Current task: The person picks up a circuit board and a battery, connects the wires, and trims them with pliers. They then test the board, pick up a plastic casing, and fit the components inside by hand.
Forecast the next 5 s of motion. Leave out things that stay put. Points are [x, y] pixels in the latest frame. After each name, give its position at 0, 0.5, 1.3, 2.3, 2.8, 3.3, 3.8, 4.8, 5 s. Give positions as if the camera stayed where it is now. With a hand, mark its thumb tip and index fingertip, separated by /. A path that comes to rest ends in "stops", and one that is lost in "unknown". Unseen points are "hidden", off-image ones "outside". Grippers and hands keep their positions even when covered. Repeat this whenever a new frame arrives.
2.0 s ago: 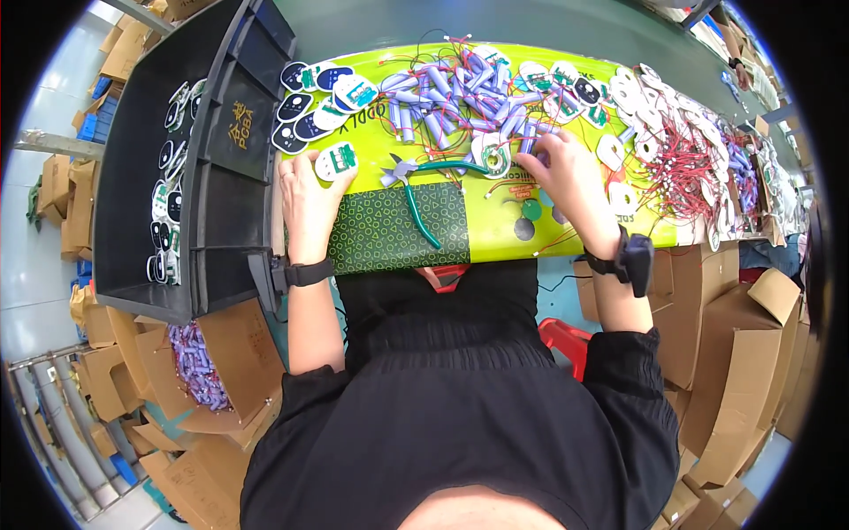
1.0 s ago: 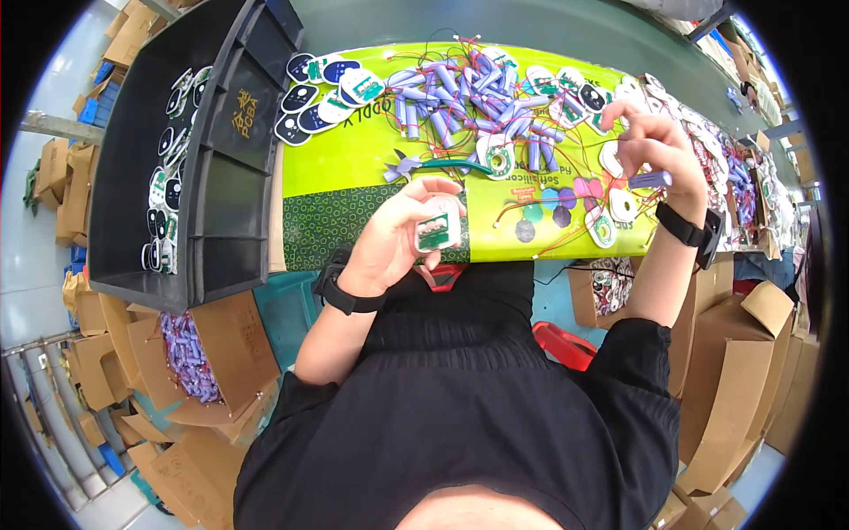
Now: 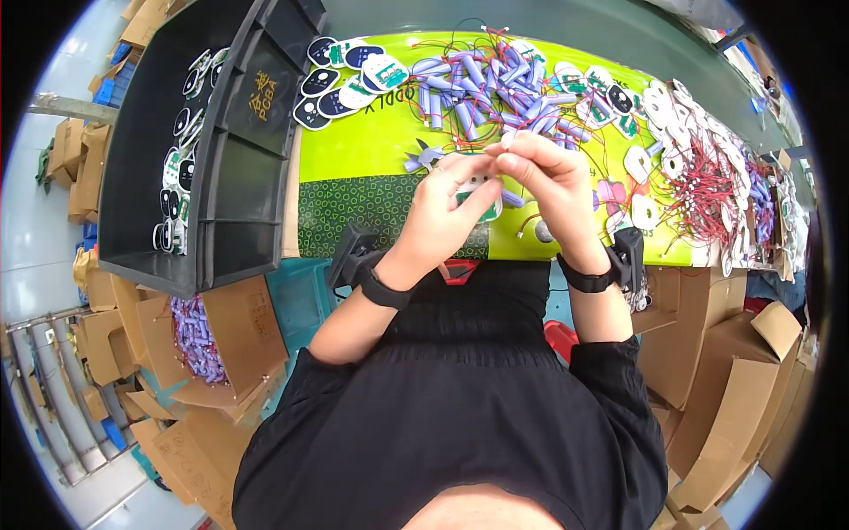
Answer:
white oval plate with green circuit board: [480, 199] [449, 163] [442, 170] [451, 182] [453, 188] [452, 187] [442, 183] [445, 173] [422, 171]
purple battery with wires: [512, 200] [494, 213] hidden hidden hidden hidden hidden hidden [500, 207]
left hand: [487, 188]/[494, 165] [443, 177]/[430, 139] [435, 177]/[445, 170] [457, 202]/[446, 172] [460, 208]/[447, 171] [458, 206]/[453, 172] [445, 201]/[439, 177] [434, 185]/[434, 167] [413, 183]/[414, 168]
right hand: [501, 167]/[495, 154] [485, 186]/[485, 176] [466, 198]/[469, 189] [471, 201]/[475, 196] [477, 200]/[481, 197] [474, 200]/[476, 198] [460, 199]/[459, 198] [469, 202]/[480, 194] [527, 186]/[535, 178]

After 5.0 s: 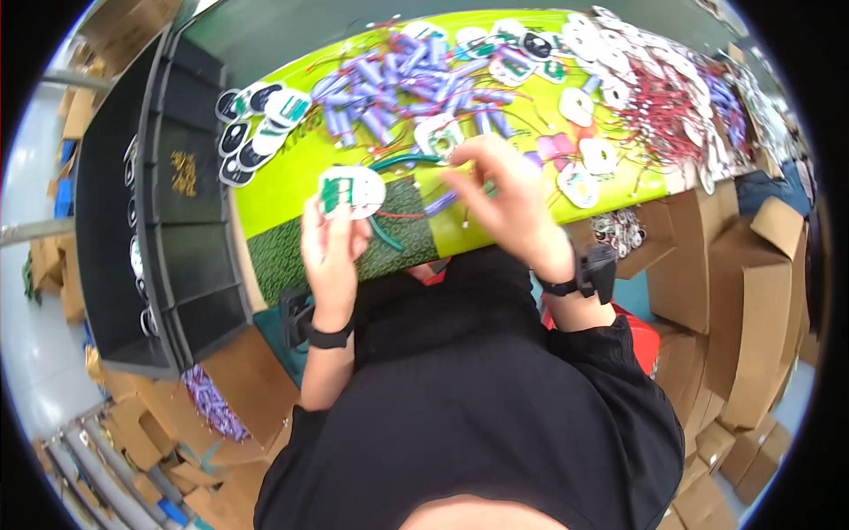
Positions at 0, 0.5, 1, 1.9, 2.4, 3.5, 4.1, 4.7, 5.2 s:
white oval plate with green circuit board: [350, 192] [316, 190] [337, 193] [353, 189] [348, 189] [351, 207] stops
purple battery with wires: [440, 203] [396, 207] [400, 207] [403, 212] [401, 209] hidden hidden hidden hidden
white LED module with red wires: [576, 107] [576, 107] [583, 108] [531, 166] [402, 237] hidden hidden hidden hidden
left hand: [344, 207]/[342, 191] [304, 207]/[308, 193] [320, 207]/[328, 191] [340, 204]/[347, 192] [338, 208]/[327, 183] [356, 206]/[353, 196] [358, 210]/[348, 200] [363, 210]/[354, 205] [366, 207]/[348, 201]
right hand: [458, 174]/[465, 163] [587, 106]/[592, 101] [617, 1]/[614, 1] [659, 62]/[635, 29] [385, 187]/[378, 179] [377, 205]/[375, 199] [374, 201]/[371, 198] [379, 197]/[377, 196] [377, 201]/[379, 199]

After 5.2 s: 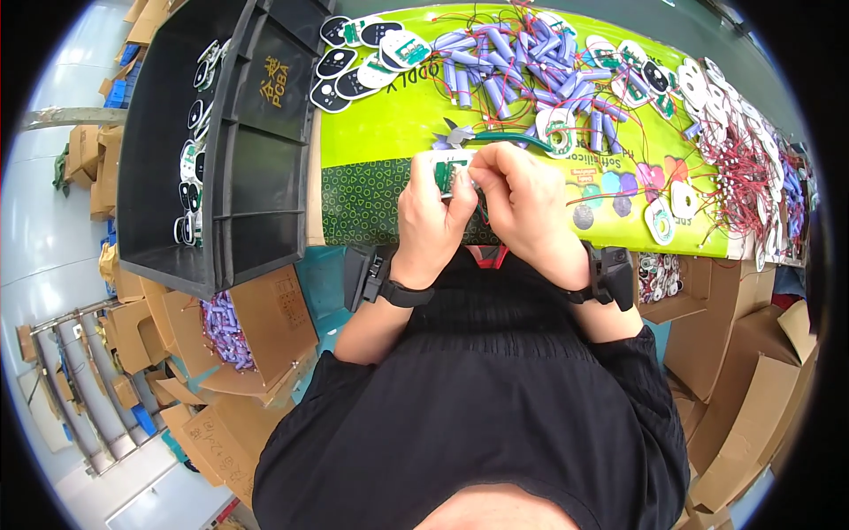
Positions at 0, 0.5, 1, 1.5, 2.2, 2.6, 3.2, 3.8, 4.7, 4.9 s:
white oval plate with green circuit board: [451, 172] [447, 171] [461, 102] [495, 21] outside hidden hidden hidden hidden hidden
purple battery with wires: hidden hidden [500, 169] [506, 57] outside hidden hidden hidden hidden hidden
white LED module with red wires: hidden hidden [530, 204] outside outside outside hidden hidden hidden hidden
white oval plate with green circuit board: [375, 70] [375, 70] [375, 70] [375, 70] [375, 70] [398, 78] [393, 88] [355, 150] [393, 156] [406, 161]
purple battery with wires: hidden hidden hidden hidden [448, 134] [462, 134] [457, 112] [454, 83] [531, 96] [548, 122]
green-handled pliers: [464, 136] [464, 136] [464, 136] [464, 136] [464, 136] [501, 149] [556, 107] [498, 126] stops
left hand: [467, 172]/[447, 160] [461, 176]/[447, 165] [420, 159]/[419, 123] [404, 153]/[403, 128] [396, 107]/[369, 83] [386, 95]/[367, 79] [404, 98]/[373, 79] [354, 156]/[348, 137] [431, 156]/[426, 127] [447, 162]/[434, 130]
right hand: [482, 170]/[485, 168] [478, 173]/[475, 171] [495, 88]/[489, 75] outside [502, 109]/[496, 96] [527, 130]/[524, 121] [475, 125]/[471, 112] [464, 84]/[447, 70] [561, 100]/[540, 84] [572, 126]/[560, 114]

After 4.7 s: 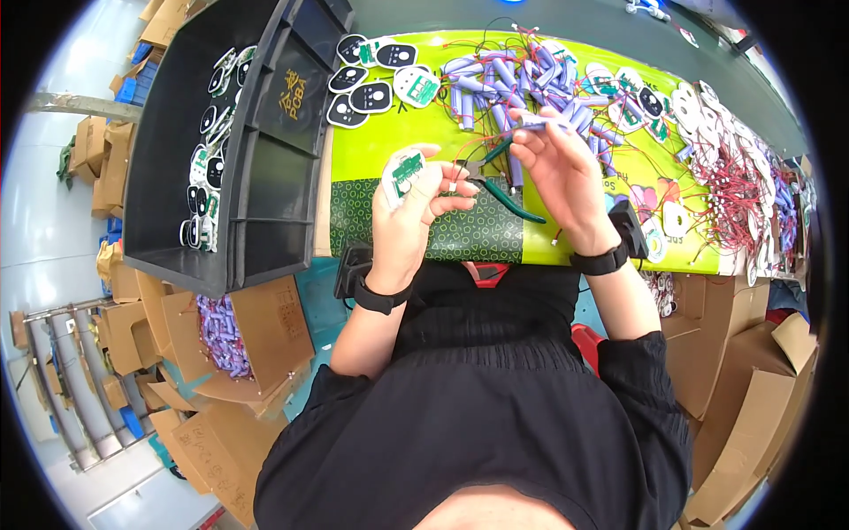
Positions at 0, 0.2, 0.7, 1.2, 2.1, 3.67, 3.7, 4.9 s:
white oval plate with green circuit board: [403, 174] [415, 179] [445, 188] [466, 185] [465, 172] [465, 176] [465, 176] [449, 168]
purple battery with wires: [533, 122] [548, 147] hidden hidden hidden hidden hidden [537, 194]
left hand: [439, 175]/[435, 148] [453, 181]/[442, 151] [452, 176]/[471, 165] [454, 177]/[455, 153] [451, 181]/[456, 169] [473, 190]/[465, 168] [473, 190]/[464, 169] [434, 180]/[441, 169]
right hand: [561, 126]/[542, 111] [570, 151]/[560, 140] [501, 198]/[498, 181] [485, 201]/[489, 190] [492, 190]/[493, 189] [488, 187]/[489, 187] [489, 187]/[490, 187] [601, 219]/[600, 204]

